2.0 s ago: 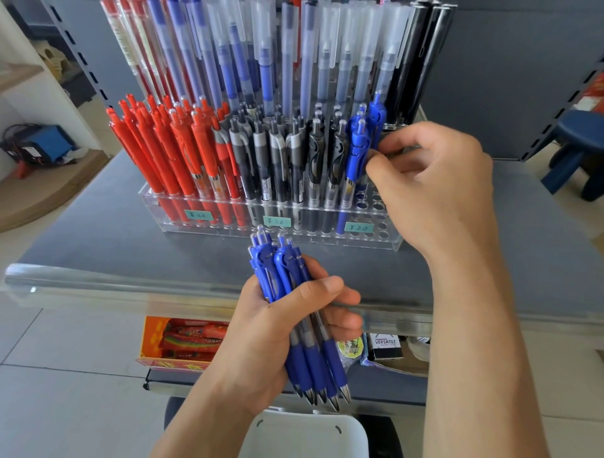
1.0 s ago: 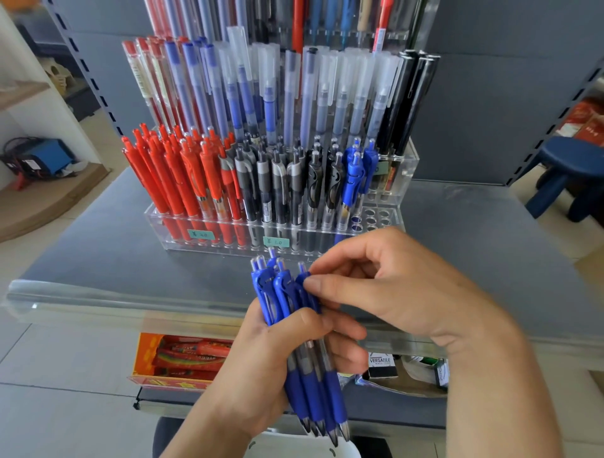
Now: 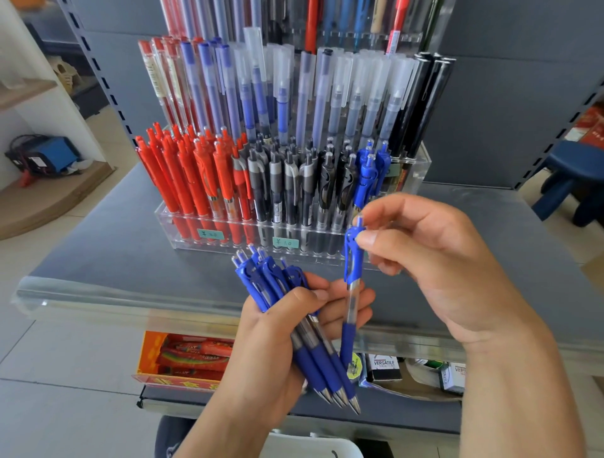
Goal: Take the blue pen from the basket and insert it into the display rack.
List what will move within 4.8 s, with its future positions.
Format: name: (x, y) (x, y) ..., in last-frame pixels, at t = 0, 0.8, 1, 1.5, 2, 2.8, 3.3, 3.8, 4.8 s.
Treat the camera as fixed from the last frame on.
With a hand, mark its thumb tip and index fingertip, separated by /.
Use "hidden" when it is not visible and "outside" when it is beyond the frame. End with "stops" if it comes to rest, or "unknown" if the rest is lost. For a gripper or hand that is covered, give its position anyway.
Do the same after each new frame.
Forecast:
bunch of blue pens: (296, 329) (297, 330) (297, 331) (297, 331) (296, 331) (296, 331) (296, 331) (295, 332) (308, 338)
blue click pen: (352, 295) (440, 191) (452, 177) (434, 181) (413, 180) (385, 185) (384, 187) (374, 193) hidden
left hand: (331, 305)/(334, 294) (327, 303)/(332, 298) (326, 305)/(333, 301) (324, 306)/(332, 300) (324, 306)/(332, 300) (323, 311)/(332, 300) (323, 310)/(330, 300) (322, 312)/(330, 300) (364, 306)/(368, 301)
right hand: (362, 241)/(358, 230) (505, 149)/(516, 136) (523, 148)/(533, 135) (490, 154)/(511, 143) (460, 149)/(471, 133) (405, 158)/(404, 142) (407, 159)/(405, 143) (388, 166)/(384, 151) (329, 275)/(328, 271)

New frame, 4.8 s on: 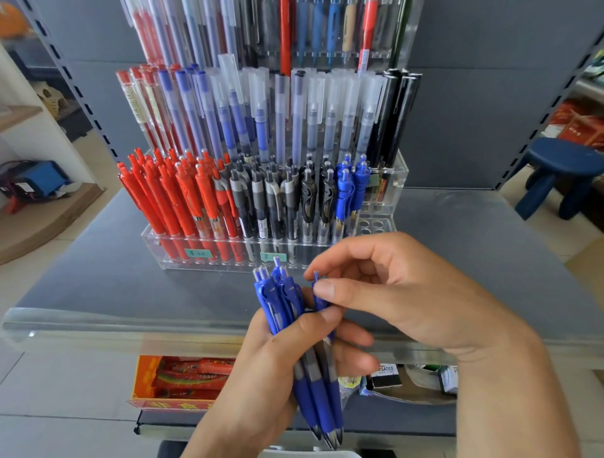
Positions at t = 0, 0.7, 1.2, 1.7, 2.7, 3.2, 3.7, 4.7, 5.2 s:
bunch of blue pens: (296, 353) (284, 351) (280, 345) (284, 345) (284, 346) (283, 348) (299, 356) (295, 331) (267, 315)
blue click pen: (327, 354) (346, 272) (389, 208) (405, 191) (368, 197) (357, 216) stops
blue click pen: hidden hidden hidden hidden hidden hidden hidden (361, 279) (398, 169)
left hand: (349, 317)/(353, 312) (334, 317)/(328, 320) (323, 303)/(302, 317) (322, 304)/(303, 320) (323, 306)/(305, 319) (324, 307)/(307, 321) (358, 339)/(338, 370) (345, 295)/(342, 307) (304, 269)/(307, 292)
right hand: (314, 289)/(313, 285) (373, 231)/(367, 207) (416, 187)/(427, 157) (419, 175)/(451, 150) (375, 181)/(388, 146) (353, 210)/(365, 184) (318, 297)/(316, 283) (340, 253)/(348, 217) (391, 151)/(400, 100)

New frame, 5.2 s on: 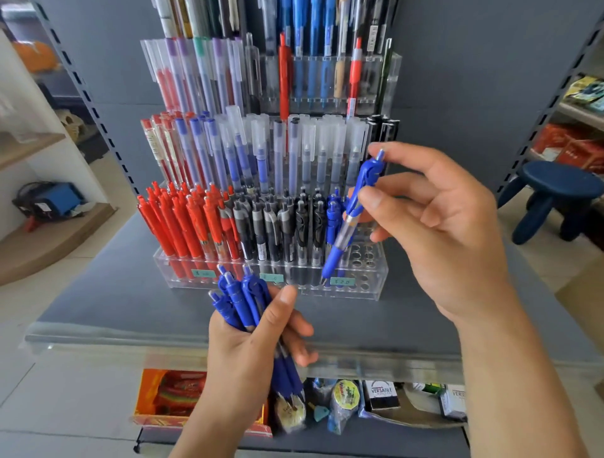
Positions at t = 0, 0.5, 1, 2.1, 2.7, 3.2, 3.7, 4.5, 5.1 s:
bunch of blue pens: (261, 330) (261, 330) (258, 331) (259, 331) (279, 347) (276, 343) (279, 337) (280, 332) (280, 331)
blue click pen: (352, 217) (386, 202) (370, 207) (352, 217) stops
blue click pen: hidden hidden hidden hidden (296, 329) (325, 281) (324, 270) (385, 216) (379, 216)
left hand: (295, 289)/(298, 310) (301, 288)/(295, 319) (291, 295)/(293, 314) (301, 296)/(295, 319) (345, 346)/(319, 357) (308, 308)/(292, 350) (314, 312)/(307, 342) (313, 305)/(312, 352) (312, 303)/(309, 348)
right hand: (366, 191)/(372, 150) (405, 185)/(416, 150) (387, 192)/(391, 153) (356, 225)/(366, 203) (297, 320)/(296, 309) (342, 269)/(338, 248) (332, 254)/(338, 212) (399, 208)/(415, 166) (390, 210)/(408, 174)

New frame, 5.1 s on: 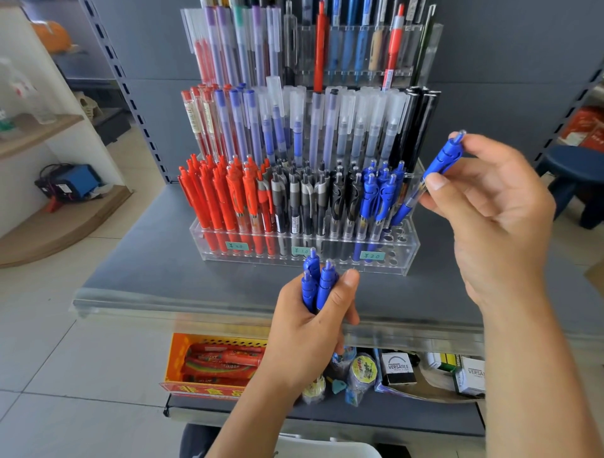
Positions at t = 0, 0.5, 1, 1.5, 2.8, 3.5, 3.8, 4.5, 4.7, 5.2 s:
blue click pen: (425, 184) (415, 187) (399, 195) stops
blue click pen: hidden hidden hidden hidden (357, 271) (392, 237) (385, 228) (444, 194) (455, 185) (417, 197)
left hand: (352, 271)/(345, 315) (351, 271)/(345, 313) (350, 271)/(344, 315) (349, 271)/(349, 303) (369, 286)/(332, 315) (360, 281)/(352, 309) (368, 281)/(354, 289) (359, 274)/(346, 288) stops
right hand: (430, 181)/(454, 143) (419, 184)/(438, 148) (400, 197)/(409, 164) (394, 205)/(423, 182) (363, 250)/(360, 223) (395, 226)/(389, 178) (377, 238)/(401, 181) (448, 196)/(472, 145) (457, 189)/(488, 138) (421, 199)/(438, 149)

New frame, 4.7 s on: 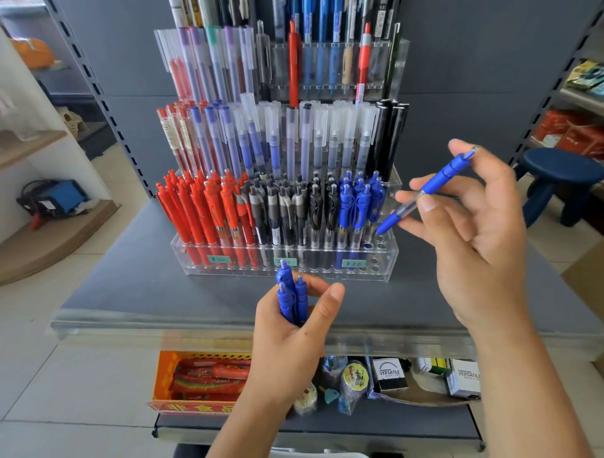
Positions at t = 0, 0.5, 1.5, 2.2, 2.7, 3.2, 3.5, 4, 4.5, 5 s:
bunch of blue pens: (293, 303) (293, 303) (294, 303) (296, 302) (306, 304) (312, 324) (306, 321) (298, 313) (303, 306) (305, 296)
blue click pen: (423, 194) (389, 207) (374, 216) (373, 224) stops
blue click pen: hidden hidden hidden hidden hidden hidden (329, 319) (336, 266) (352, 252) (355, 240)
left hand: (338, 286)/(328, 298) (339, 288)/(328, 301) (342, 288)/(332, 300) (340, 295)/(334, 303) (331, 293)/(332, 298) (338, 321)/(322, 332) (328, 303)/(354, 299) (323, 290)/(334, 289) (332, 292)/(340, 304) (328, 285)/(334, 288)
right hand: (427, 197)/(452, 148) (394, 208)/(407, 159) (380, 221)/(384, 177) (373, 234)/(378, 183) (311, 289)/(319, 286) (321, 289)/(321, 291) (338, 265)/(338, 272) (337, 250)/(343, 211) (363, 238)/(359, 187) (358, 229)/(368, 199)

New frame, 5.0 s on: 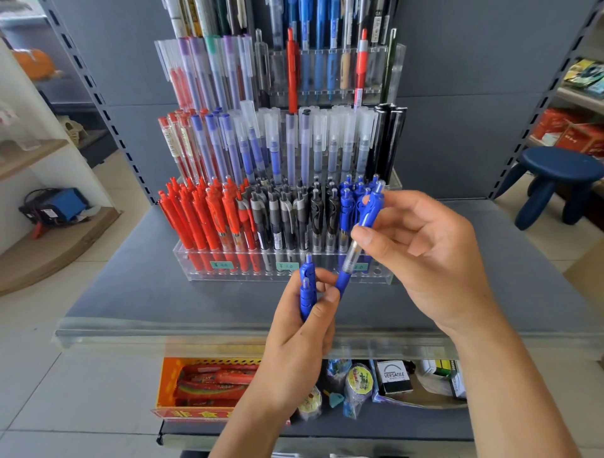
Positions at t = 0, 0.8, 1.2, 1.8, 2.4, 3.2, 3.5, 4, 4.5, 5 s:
bunch of blue pens: (308, 300) (306, 300) (306, 299) (307, 298) (306, 298) (306, 298) (306, 298) (312, 308) (315, 337) (318, 342)
blue click pen: (357, 244) (421, 202) (425, 199) (404, 199) (392, 198) (385, 203) stops
blue click pen: hidden hidden hidden hidden hidden hidden hidden hidden (327, 313) (361, 264)
left hand: (330, 289)/(337, 292) (324, 287)/(340, 293) (325, 287)/(340, 293) (325, 288)/(340, 295) (325, 290)/(340, 294) (324, 289)/(338, 292) (325, 291)/(340, 292) (333, 309)/(358, 308) (341, 324)/(361, 351) (342, 313)/(370, 305)
right hand: (359, 233)/(368, 202) (436, 195)/(451, 158) (437, 196)/(453, 164) (415, 194)/(425, 154) (400, 198)/(408, 155) (394, 215)/(392, 170) (388, 220)/(393, 170) (392, 234)/(390, 201) (331, 301)/(326, 292) (368, 251)/(377, 240)

